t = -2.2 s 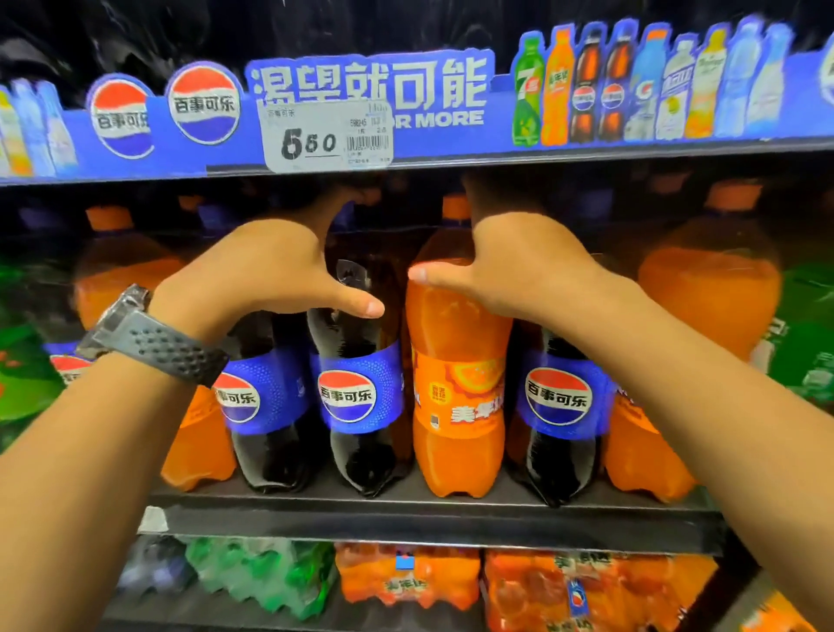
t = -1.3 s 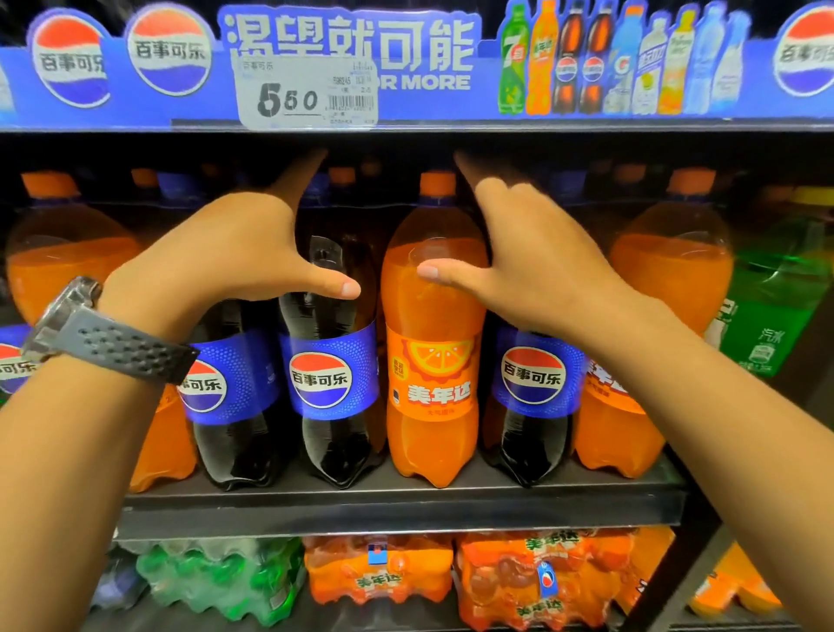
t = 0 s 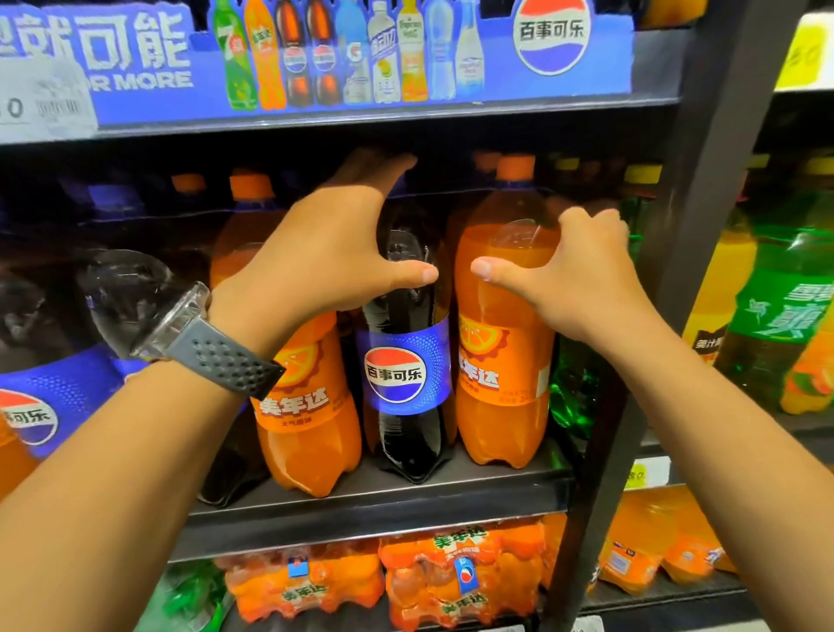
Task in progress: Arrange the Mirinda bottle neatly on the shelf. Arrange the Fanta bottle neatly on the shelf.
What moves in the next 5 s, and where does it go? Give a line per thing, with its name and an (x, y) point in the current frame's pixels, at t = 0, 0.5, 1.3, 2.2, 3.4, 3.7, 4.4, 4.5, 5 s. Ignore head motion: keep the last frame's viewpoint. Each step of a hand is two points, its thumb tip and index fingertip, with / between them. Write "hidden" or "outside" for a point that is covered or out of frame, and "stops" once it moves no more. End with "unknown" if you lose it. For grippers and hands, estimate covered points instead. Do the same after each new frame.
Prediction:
large Mirinda orange bottle: (506, 323) (502, 336) (469, 326) hidden hidden hidden hidden hidden hidden
left hand: (437, 269)/(415, 147) (444, 264)/(409, 146) (443, 261)/(403, 147) outside unknown
right hand: (477, 258)/(545, 226) (462, 246)/(552, 211) (483, 249)/(540, 218) outside unknown

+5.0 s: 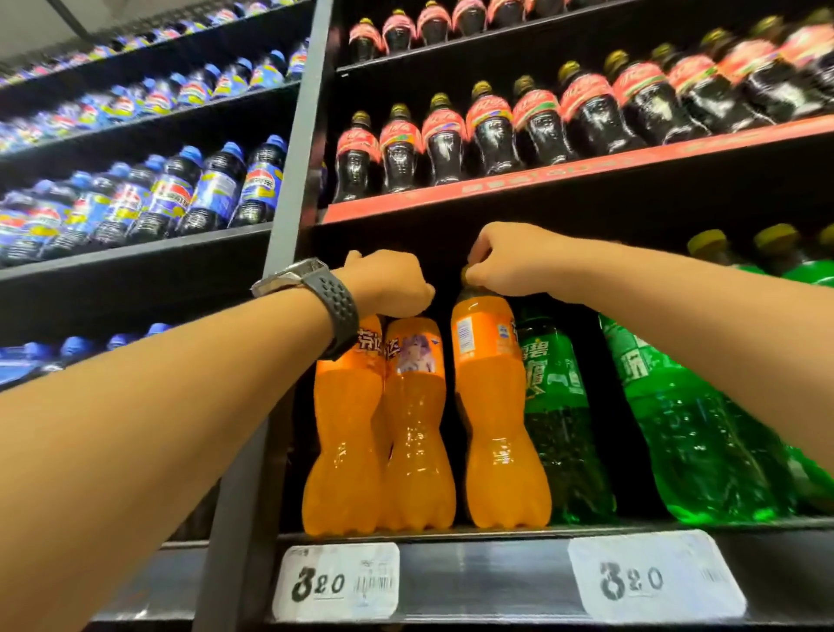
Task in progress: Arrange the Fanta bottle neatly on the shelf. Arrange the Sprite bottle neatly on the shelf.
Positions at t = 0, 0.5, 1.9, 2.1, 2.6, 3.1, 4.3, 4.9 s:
orange Fanta bottle: (349, 410) (349, 410) (349, 415) (351, 414) (426, 470) stops
orange Fanta bottle: (416, 410) (422, 407) (419, 408) (419, 408) (416, 407) (417, 409) (509, 441) (509, 441)
orange Fanta bottle: (493, 401) (489, 402) (484, 405) (486, 404) (487, 403) (486, 402) (510, 412) (510, 412)
green Sprite bottle: (558, 408) (558, 408) (558, 408) (558, 408) (558, 408) (558, 408) (577, 402) (575, 401)
green Sprite bottle: (678, 404) (678, 404) (678, 404) (678, 404) (678, 404) (678, 404) (656, 391) (636, 396)
left hand: (430, 283)/(408, 284) (434, 283)/(417, 281) (389, 299)/(365, 289) (388, 299)/(370, 292) (446, 302)/(420, 264) (444, 301)/(420, 261) (548, 276)/(526, 281) (548, 266)/(531, 274)
right hand: (470, 273)/(471, 268) (445, 289)/(467, 280) (452, 282)/(462, 279) (451, 280)/(464, 277) (447, 281)/(464, 272) (448, 271)/(460, 267) (590, 258)/(596, 260) (571, 265)/(578, 266)

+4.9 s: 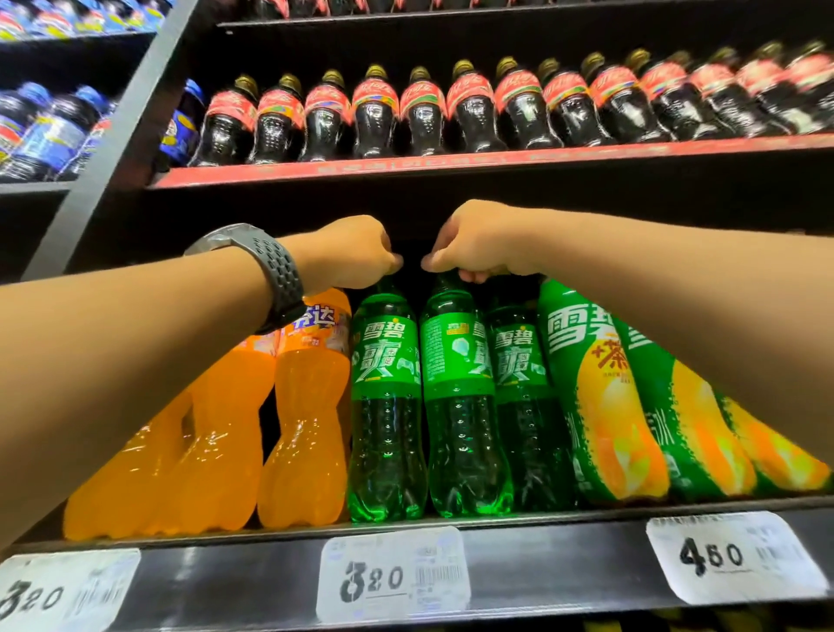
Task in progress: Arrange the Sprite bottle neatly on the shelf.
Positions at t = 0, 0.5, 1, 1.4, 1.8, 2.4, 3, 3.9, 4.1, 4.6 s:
left hand: (404, 260)/(392, 267) (404, 251)/(381, 267) (413, 255)/(390, 260) (464, 238)/(461, 245) (514, 267)/(480, 272) (505, 271)/(494, 278) (502, 262)/(490, 268) (515, 255)/(493, 259) (521, 245)/(489, 251) (492, 290)/(466, 248)
right hand: (424, 261)/(437, 263) (423, 264)/(439, 267) (429, 264)/(442, 263) (479, 217)/(482, 226) (523, 247)/(535, 242) (540, 252)/(540, 252) (541, 249)/(545, 247) (536, 252)/(547, 247) (537, 255)/(521, 246) (483, 265)/(487, 262)

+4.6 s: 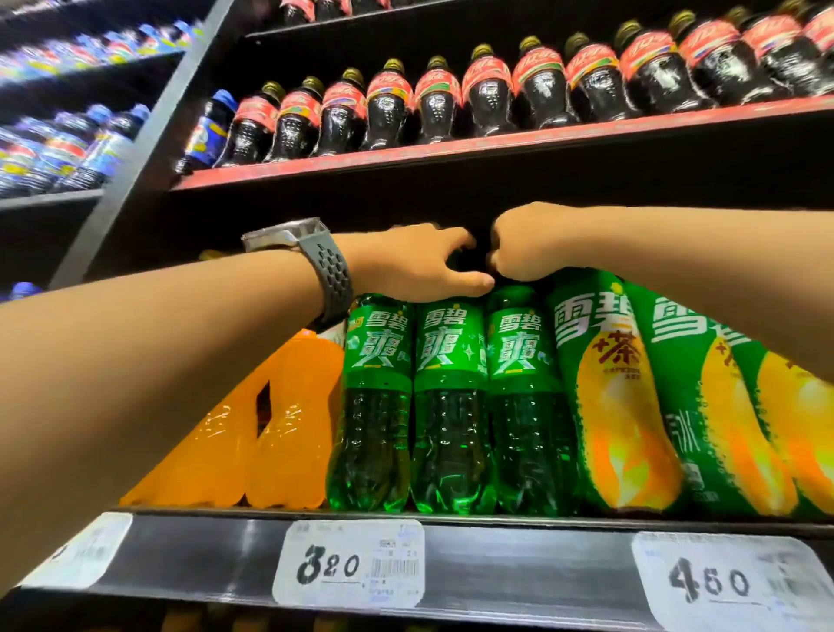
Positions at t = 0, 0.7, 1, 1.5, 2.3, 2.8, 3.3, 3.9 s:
green Sprite bottle: (451, 388) (451, 392) (456, 391) (479, 401) stops
green and yellow Sprite tea bottle: (708, 395) (708, 395) (708, 395) (708, 395) (695, 377) (699, 382) (704, 396) (704, 396)
left hand: (494, 279)/(474, 237) (474, 274)/(469, 285) (490, 256)/(473, 270) (626, 294)/(587, 207) (631, 322)/(617, 220) (632, 330)/(600, 223) (539, 250)/(499, 261) (523, 246)/(509, 250)
right hand: (488, 254)/(497, 252) (479, 243)/(503, 247) (482, 247)/(514, 247) (599, 236)/(610, 231) (628, 263)/(618, 237) (616, 262)/(600, 227) (552, 238)/(564, 236) (553, 238)/(566, 242)

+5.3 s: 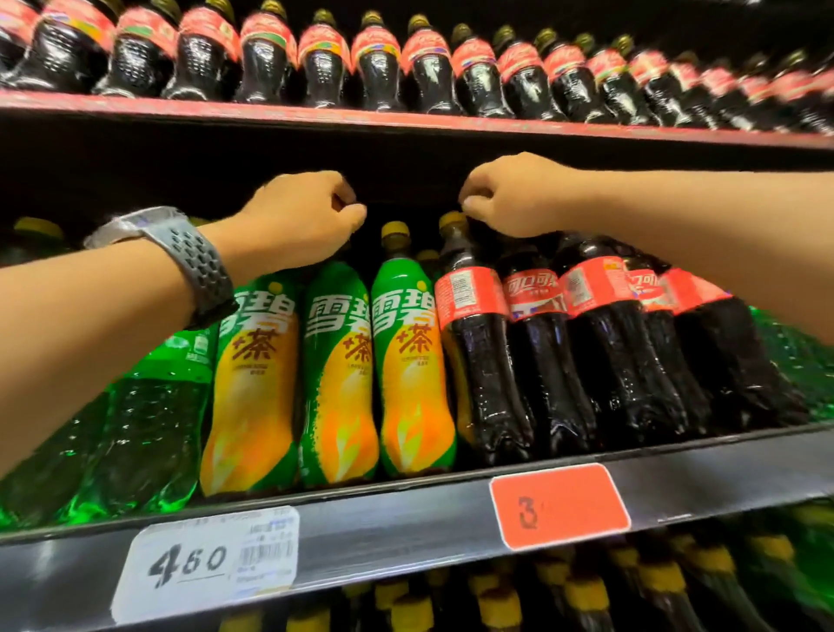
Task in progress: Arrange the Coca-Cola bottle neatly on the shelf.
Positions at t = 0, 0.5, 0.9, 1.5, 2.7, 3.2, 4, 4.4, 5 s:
Coca-Cola bottle: (480, 341) (486, 349) (483, 348) (498, 346) (546, 343) stops
Coca-Cola bottle: (615, 332) (615, 332) (615, 332) (615, 332) (612, 331) (598, 332) (619, 331) (619, 331) (612, 332)
Coca-Cola bottle: (665, 336) (665, 336) (665, 336) (665, 336) (657, 333) (650, 333) (641, 335) stops
left hand: (365, 208)/(354, 202) (517, 226)/(457, 232) (472, 233)/(454, 230) (459, 227)/(469, 223) (617, 191)/(569, 203) (606, 223)/(574, 200) (660, 260)/(588, 204) (664, 262)/(587, 204) (638, 241)/(573, 202)
right hand: (464, 201)/(462, 203) (485, 225)/(504, 217) (494, 227)/(498, 225) (495, 229)/(489, 227) (602, 212)/(594, 215) (602, 220)/(596, 219) (602, 227)/(588, 225) (605, 224)/(594, 222) (586, 221)/(582, 209)

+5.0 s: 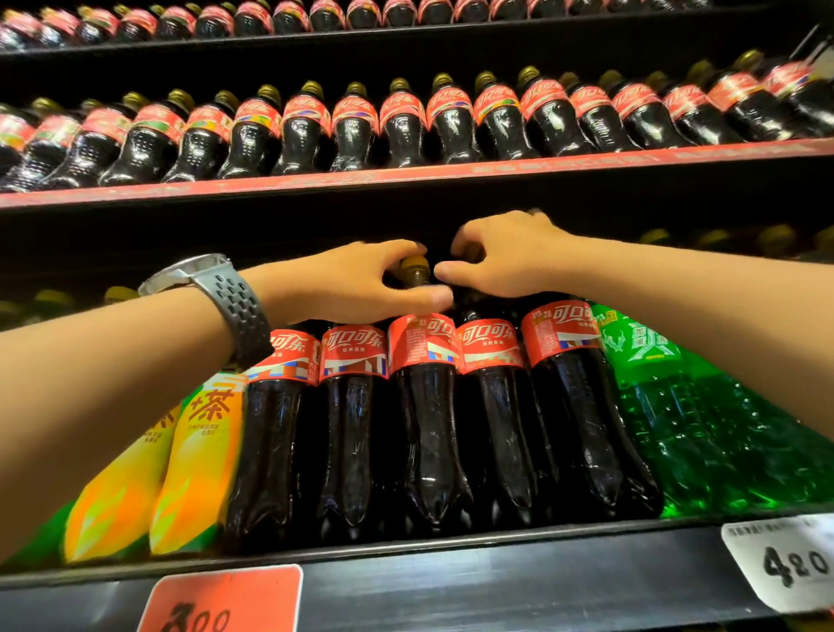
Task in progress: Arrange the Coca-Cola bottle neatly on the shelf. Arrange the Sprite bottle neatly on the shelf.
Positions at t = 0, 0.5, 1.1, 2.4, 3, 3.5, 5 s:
Coca-Cola bottle: (352, 407) (350, 407) (347, 406) (400, 418) (400, 418) (400, 418) hidden
Coca-Cola bottle: (496, 395) (498, 396) (498, 396) (498, 396) (499, 398) (512, 410) (512, 410)
Coca-Cola bottle: (577, 381) (577, 381) (577, 381) (572, 379) (564, 384) (571, 380) (533, 390)
large green Sprite bottle: (743, 410) (743, 410) (743, 410) (743, 410) (743, 410) (743, 410) outside
left hand: (453, 290)/(429, 246) (387, 296)/(391, 276) (394, 286)/(400, 274) (492, 261)/(469, 229) (506, 281)/(489, 250) (590, 278)/(551, 246) (631, 261)/(584, 229)
right hand: (431, 267)/(452, 251) (381, 312)/(393, 256) (383, 298)/(396, 261) (520, 264)/(522, 260) (518, 295)/(519, 259) (611, 228)/(593, 227) (678, 235)/(651, 215)

